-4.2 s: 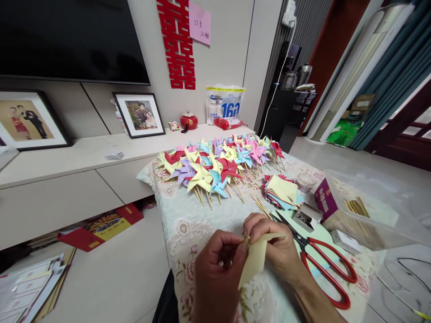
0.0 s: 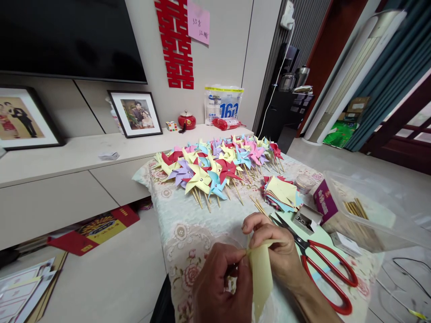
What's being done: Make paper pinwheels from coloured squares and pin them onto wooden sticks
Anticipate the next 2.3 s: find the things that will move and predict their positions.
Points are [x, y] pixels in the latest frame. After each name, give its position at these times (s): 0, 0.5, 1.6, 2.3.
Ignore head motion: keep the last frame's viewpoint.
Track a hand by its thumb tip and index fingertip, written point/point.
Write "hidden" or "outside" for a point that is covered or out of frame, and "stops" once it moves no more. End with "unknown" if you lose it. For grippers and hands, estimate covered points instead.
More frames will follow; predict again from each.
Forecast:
yellow paper pinwheel: [260, 267] [261, 265] [240, 240] hidden
left hand: [242, 257]/[250, 269] [245, 256]/[256, 263] [248, 252]/[242, 251] unknown
right hand: [249, 247]/[250, 252] [250, 244]/[253, 248] [240, 248]/[236, 241] [273, 291]/[265, 254]

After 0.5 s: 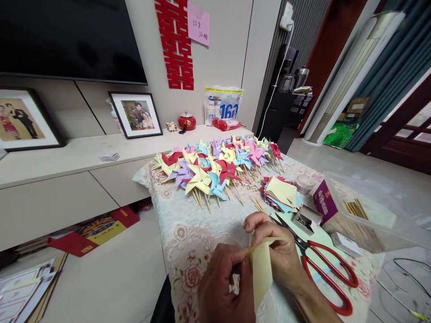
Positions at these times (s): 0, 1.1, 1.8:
yellow paper pinwheel: [261, 266] [240, 240] hidden
left hand: [245, 256]/[256, 263] [248, 253]/[242, 251] unknown
right hand: [250, 245]/[253, 248] [240, 249]/[236, 241] [273, 291]/[265, 255]

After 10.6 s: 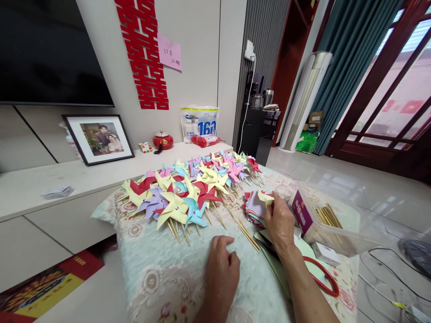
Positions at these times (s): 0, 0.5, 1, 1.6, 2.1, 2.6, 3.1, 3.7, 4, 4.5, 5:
yellow paper square: [265, 197] [282, 199] [280, 198] [227, 264] [231, 321] outside [232, 310] [231, 300] [231, 300] [230, 301] [232, 297]
left hand: [229, 256]/[234, 243] [229, 256]/[234, 243] [229, 256]/[236, 245] [210, 273]/[207, 257] outside/[215, 306] outside outside [217, 316]/outside [215, 313]/outside [212, 314]/[213, 315] outside/[237, 307]
right hand: [272, 205]/[272, 192] [283, 202]/[289, 190] [287, 200]/[294, 189] [246, 268]/[237, 250] outside/[246, 316] outside/[247, 296] outside/[246, 283] [249, 295]/[245, 264] [246, 292]/[244, 261] [246, 293]/[243, 262] [245, 293]/[239, 268]

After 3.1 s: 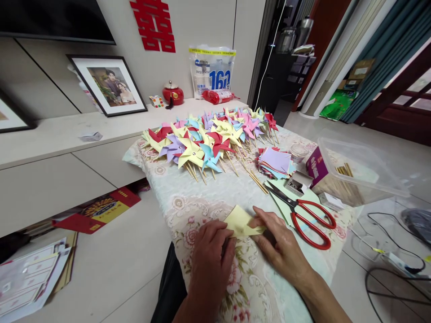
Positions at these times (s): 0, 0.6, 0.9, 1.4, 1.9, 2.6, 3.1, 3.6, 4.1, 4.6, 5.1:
yellow paper square: [241, 223] [240, 219] [240, 219] [239, 220] [241, 218] [242, 218] [247, 209] [246, 208] [256, 225] [256, 222] [260, 221]
left hand: [229, 237]/[234, 235] [229, 226]/[229, 231] [227, 224]/[227, 231] [224, 225]/[226, 225] [230, 232]/[244, 224] [231, 236]/[242, 225] [248, 244]/[251, 236] [251, 214]/[248, 208] [253, 224]/[255, 227] [250, 222]/[250, 236] [254, 223]/[256, 232]
right hand: [259, 233]/[254, 208] [255, 218]/[253, 199] [253, 216]/[252, 198] [252, 217]/[251, 198] [251, 217]/[248, 202] [252, 217]/[249, 202] [262, 212]/[259, 204] [260, 219]/[257, 209] [261, 216]/[261, 220] [263, 214]/[262, 218] [265, 212]/[266, 220]

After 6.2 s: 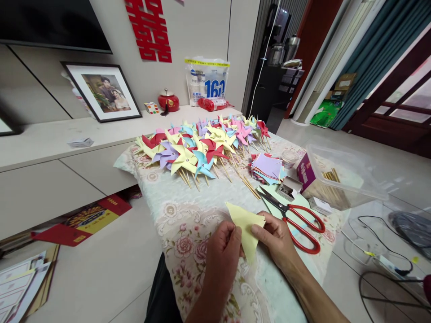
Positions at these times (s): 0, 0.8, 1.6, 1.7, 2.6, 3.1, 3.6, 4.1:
yellow paper square: [246, 227] [243, 225] [243, 225] [243, 225] [248, 230] [247, 232] [247, 232] [233, 230]
left hand: [241, 226]/[241, 240] [240, 224]/[239, 236] [241, 225]/[238, 239] [241, 224]/[238, 238] [245, 226]/[240, 240] [241, 225]/[239, 238] [244, 227]/[239, 237] [231, 226]/[227, 234]
right hand: [251, 225]/[252, 230] [251, 223]/[255, 231] [250, 222]/[258, 235] [250, 223]/[256, 235] [251, 221]/[256, 232] [249, 224]/[256, 234] [252, 222]/[251, 226] [248, 235]/[240, 228]

